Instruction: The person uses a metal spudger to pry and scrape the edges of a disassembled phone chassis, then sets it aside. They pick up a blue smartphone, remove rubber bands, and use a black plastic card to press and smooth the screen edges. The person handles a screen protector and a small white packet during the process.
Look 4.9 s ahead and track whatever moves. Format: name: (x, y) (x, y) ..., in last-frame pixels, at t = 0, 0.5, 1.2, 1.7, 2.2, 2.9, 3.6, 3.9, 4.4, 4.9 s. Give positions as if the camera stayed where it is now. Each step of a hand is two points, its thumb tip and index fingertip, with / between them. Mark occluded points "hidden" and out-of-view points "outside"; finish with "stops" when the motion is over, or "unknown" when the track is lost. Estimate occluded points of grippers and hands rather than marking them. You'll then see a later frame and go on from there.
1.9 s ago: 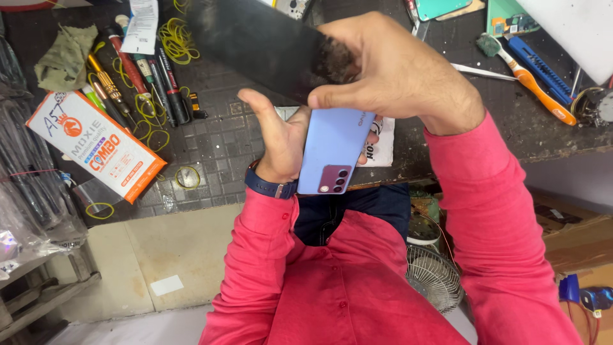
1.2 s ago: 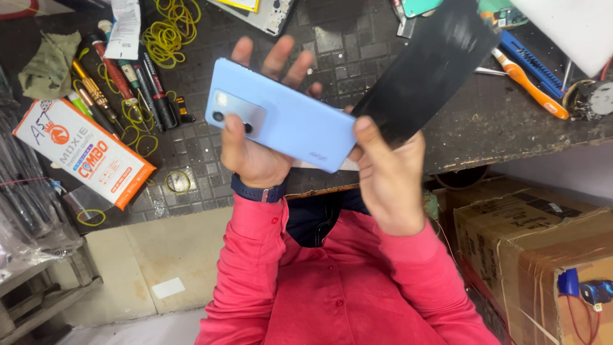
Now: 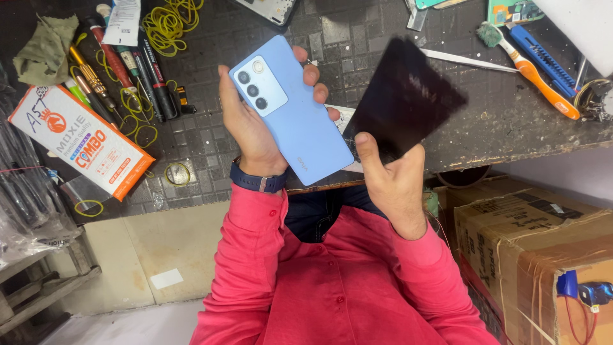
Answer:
black plastic sheet: (404, 103) (407, 76) (417, 80) (419, 85) (413, 80) (415, 73) (416, 71) (411, 68) (406, 62) (405, 63)
left hand: (218, 68)/(300, 55) (226, 67)/(311, 62) (220, 67)/(304, 58) (219, 68)/(302, 57) (219, 69)/(302, 57) (221, 69)/(303, 58) (222, 68)/(304, 59) (222, 69)/(305, 61) (223, 68)/(298, 60) (224, 70)/(298, 62)
right hand: (360, 134)/(362, 131) (354, 122)/(353, 121) (364, 125)/(361, 137) (361, 133)/(361, 145) (358, 129)/(355, 132) (357, 122)/(356, 126) (347, 124)/(350, 124) (347, 122)/(345, 118) (344, 113)/(346, 111) (344, 113)/(347, 110)

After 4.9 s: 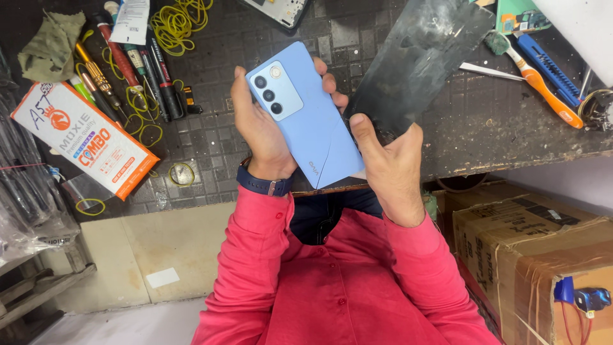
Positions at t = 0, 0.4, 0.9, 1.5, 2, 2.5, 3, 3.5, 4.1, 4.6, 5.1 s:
light blue smartphone: (305, 115) (305, 114) (303, 113) (299, 116) (294, 117) (291, 117) (291, 113) (305, 107) (423, 57) outside outside
black plastic sheet: (419, 67) (422, 71) (501, 71) (437, 87) stops
left hand: (236, 68)/(311, 62) (235, 66)/(317, 65) (230, 66)/(314, 62) (227, 67)/(313, 65) (223, 70)/(310, 64) (221, 71)/(307, 61) (216, 72)/(296, 55) (230, 68)/(301, 56) (265, 73)/(312, 41) (267, 77)/(311, 54) (267, 80)/(309, 58)
right hand: (355, 115)/(357, 112) (366, 117)/(364, 122) (424, 118)/(441, 104) (432, 133)/(476, 118) (325, 170)/(352, 130) (319, 169)/(335, 132) (307, 187)/(331, 136) (357, 155)/(345, 132) (447, 119)/(461, 90) (484, 1)/outside (468, 3)/outside

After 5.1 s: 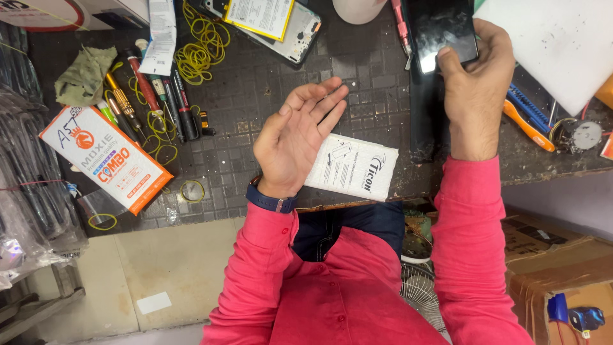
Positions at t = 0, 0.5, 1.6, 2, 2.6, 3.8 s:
light blue smartphone: (443, 21) (446, 34) (452, 35) (446, 28) (436, 26) (431, 27)
small white Ticon packet: (351, 167) (341, 157) stops
left hand: (287, 109)/(321, 92) (268, 120)/(297, 95) (292, 130)/(297, 127) (297, 133)/(299, 128) stops
right hand: (447, 53)/(473, 24) (460, 69)/(460, 56) (456, 71)/(472, 33) (451, 56)/(475, 10) (446, 52)/(468, 6) (326, 159)/(329, 153)

